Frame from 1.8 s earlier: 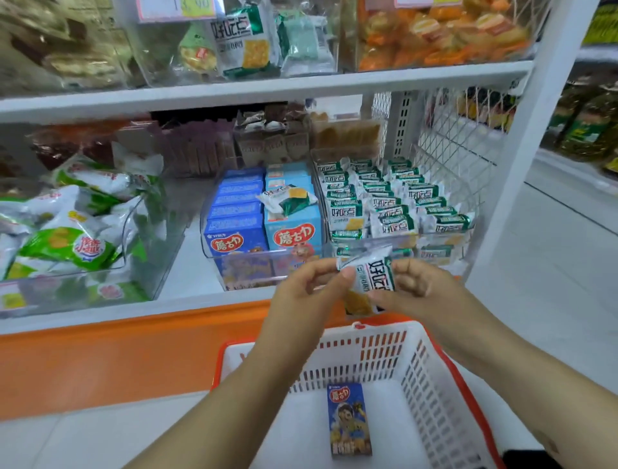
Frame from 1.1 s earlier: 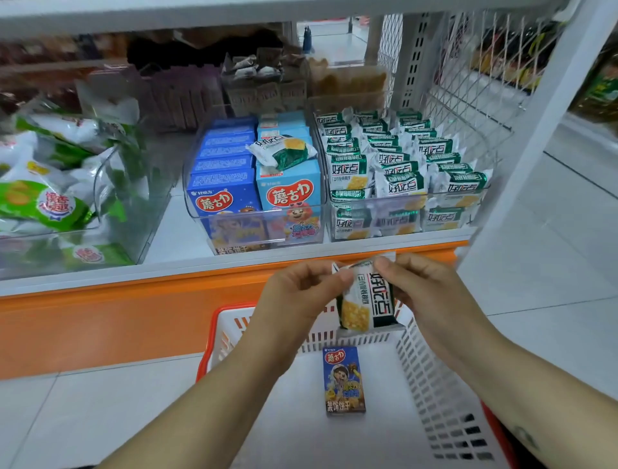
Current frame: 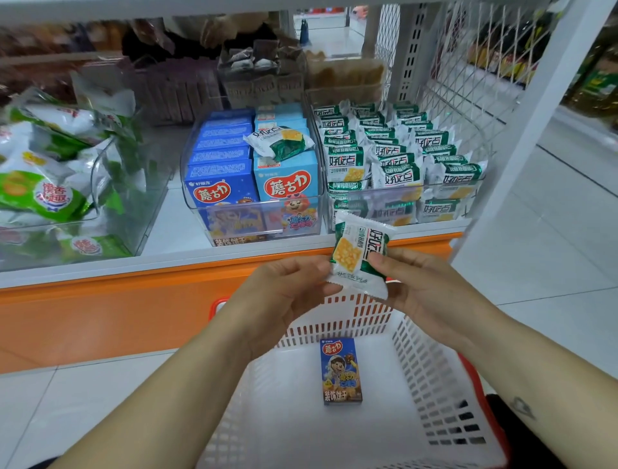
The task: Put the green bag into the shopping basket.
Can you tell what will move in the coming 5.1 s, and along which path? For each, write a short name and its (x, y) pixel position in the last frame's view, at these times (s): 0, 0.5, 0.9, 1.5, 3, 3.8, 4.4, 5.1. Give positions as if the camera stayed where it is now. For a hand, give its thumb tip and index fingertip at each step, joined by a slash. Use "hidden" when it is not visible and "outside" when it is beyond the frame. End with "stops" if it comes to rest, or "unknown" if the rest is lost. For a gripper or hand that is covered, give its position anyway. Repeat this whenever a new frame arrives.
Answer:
green and white cracker packet: (360, 253) (328, 280) (343, 275) (353, 266) (444, 145) (453, 141) stops
green and white cracker packet: (279, 142) (279, 142) (279, 142) (279, 142) (418, 116) (413, 122) stops
green and white cracker packet: (346, 165) (346, 165) (346, 165) (346, 165) (346, 165) (356, 149) (462, 188) (514, 199)
left hand: (330, 267)/(338, 271) (328, 267)/(333, 268) (337, 281)/(338, 258) (320, 252)/(335, 251) (419, 125)/(407, 107) (350, 155)/(344, 135) (464, 196)/(454, 143) (492, 217)/(483, 208)
right hand: (370, 257)/(351, 254) (358, 281)/(337, 264) (370, 254)/(362, 268) (369, 257)/(367, 267) (452, 174)/(444, 155) (450, 163)/(448, 136) (457, 182)/(461, 157) (538, 194)/(531, 195)

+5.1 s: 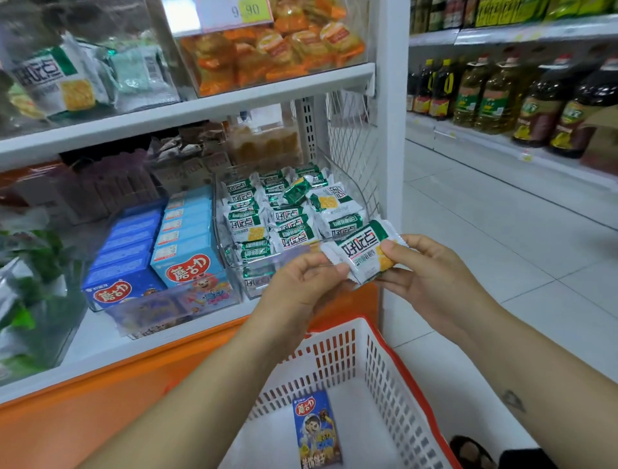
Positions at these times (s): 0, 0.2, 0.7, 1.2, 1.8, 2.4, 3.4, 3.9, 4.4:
green and white cracker packet: (364, 250) (369, 258) (338, 249) (316, 288) (327, 273) (320, 263) (328, 185) stops
green and white cracker packet: (247, 227) (247, 227) (247, 227) (247, 227) (247, 227) (247, 227) (247, 227) (245, 220) (255, 263)
left hand: (348, 270)/(345, 262) (353, 276)/(347, 274) (291, 257)/(322, 279) (303, 293)/(310, 263) (317, 273)/(309, 249) (295, 298)/(293, 236) (190, 246)/(196, 232) (188, 245)/(197, 231) (246, 254)/(249, 236)
right hand: (380, 243)/(379, 243) (387, 246)/(385, 249) (354, 261)/(360, 242) (322, 267)/(318, 254) (335, 273)/(326, 259) (327, 265)/(317, 248) (251, 209)/(248, 190) (235, 224)/(232, 205) (250, 273)/(253, 247)

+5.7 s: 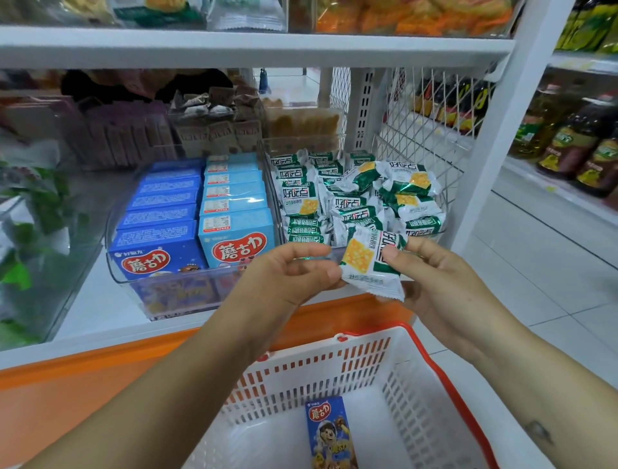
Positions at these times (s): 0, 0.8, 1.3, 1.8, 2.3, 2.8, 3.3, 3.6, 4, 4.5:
green and white cracker packet: (373, 261) (357, 253) (354, 282) (354, 272) (357, 271) (384, 151) hidden hidden hidden hidden
green and white cracker packet: (299, 198) (299, 198) (299, 198) (299, 198) (299, 198) (299, 198) (299, 198) (297, 197) (314, 196) (355, 246)
left hand: (342, 274)/(335, 254) (331, 242)/(358, 262) (344, 286)/(353, 253) (325, 271)/(326, 281) (325, 253)/(332, 261) (241, 195)/(248, 176) (235, 200)/(236, 186) (235, 201)/(238, 187) (273, 185)/(268, 157) (351, 235)/(348, 221)
right hand: (385, 252)/(368, 245) (365, 273)/(360, 243) (375, 260)/(362, 256) (382, 255)/(369, 254) (369, 269)/(354, 258) (385, 156)/(387, 134) (307, 177)/(294, 161) (294, 195)/(288, 173) (316, 198)/(324, 182) (365, 225)/(358, 230)

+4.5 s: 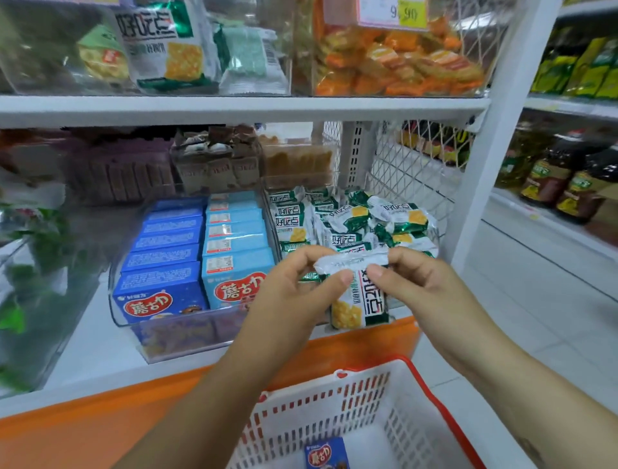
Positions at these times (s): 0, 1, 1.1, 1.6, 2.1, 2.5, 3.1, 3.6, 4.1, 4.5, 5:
green and white cracker packet: (355, 288) (375, 278) (378, 276) (346, 300) (367, 303) (370, 292) (362, 266) (348, 181) (348, 188) (348, 193) (348, 200)
green and white cracker packet: (292, 227) (292, 227) (292, 227) (292, 227) (292, 227) (292, 227) (292, 227) (292, 227) (292, 227) (290, 210) (352, 302)
left hand: (351, 277)/(347, 263) (339, 277)/(349, 279) (336, 273)/(349, 279) (346, 268)/(361, 281) (358, 312)/(367, 269) (350, 300)/(345, 296) (317, 262)/(323, 260) (247, 239)/(255, 231) (248, 246)/(254, 237) (246, 244)/(253, 231) (343, 286)/(341, 272)
right hand: (365, 268)/(358, 271) (383, 272)/(370, 275) (379, 272)/(371, 273) (379, 299)/(343, 291) (379, 273)/(371, 285) (395, 270)/(378, 271) (372, 271)/(370, 243) (358, 181)/(347, 170) (293, 213)/(290, 197) (288, 210)/(286, 193) (342, 312)/(351, 293)

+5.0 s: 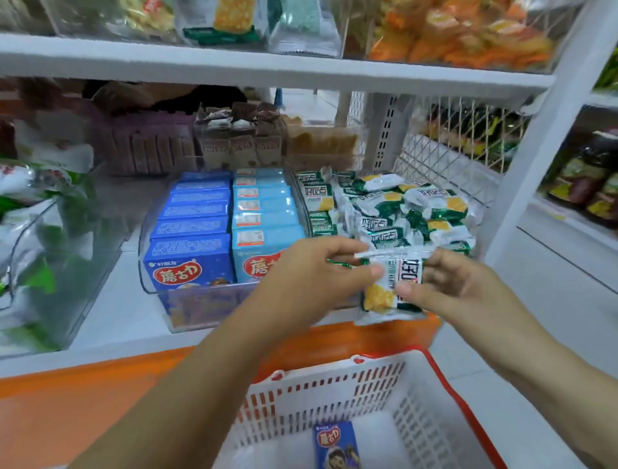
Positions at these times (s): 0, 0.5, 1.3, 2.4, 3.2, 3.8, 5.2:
green and white cracker packet: (393, 283) (415, 307) (423, 274) (422, 282) outside outside outside
left hand: (384, 266)/(380, 252) (408, 289)/(414, 298) (392, 296)/(393, 277) (406, 291)/(411, 272) (304, 411)/(308, 383) (312, 414)/(307, 374) (260, 205)/(259, 190)
right hand: (384, 293)/(389, 275) (427, 286)/(407, 292) (437, 274)/(413, 280) (420, 282)/(395, 281) outside (363, 443)/(357, 411) (312, 198)/(308, 175)

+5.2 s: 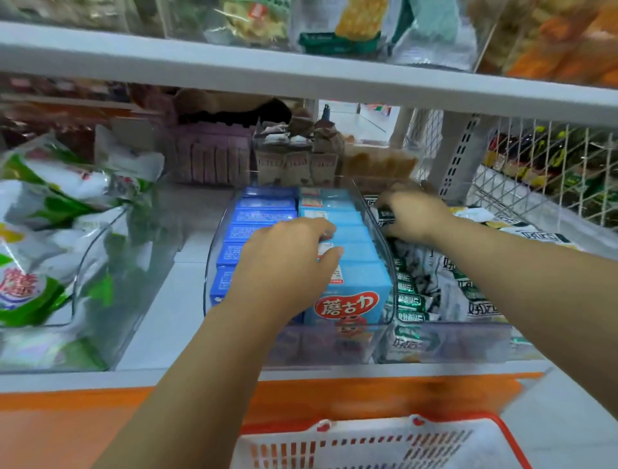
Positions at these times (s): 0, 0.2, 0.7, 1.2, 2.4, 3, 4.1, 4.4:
green and white cracker packet: (383, 215) (404, 196) outside outside outside outside outside outside
left hand: (339, 237)/(336, 217) (346, 234)/(344, 210) (488, 450)/(490, 456) outside outside outside (500, 390)/(528, 403) (411, 235)/(418, 229)
right hand: (380, 227)/(375, 201) (399, 203)/(399, 177) outside/(543, 437) outside outside/(502, 466) outside outside/(580, 374) (585, 229)/(581, 208)

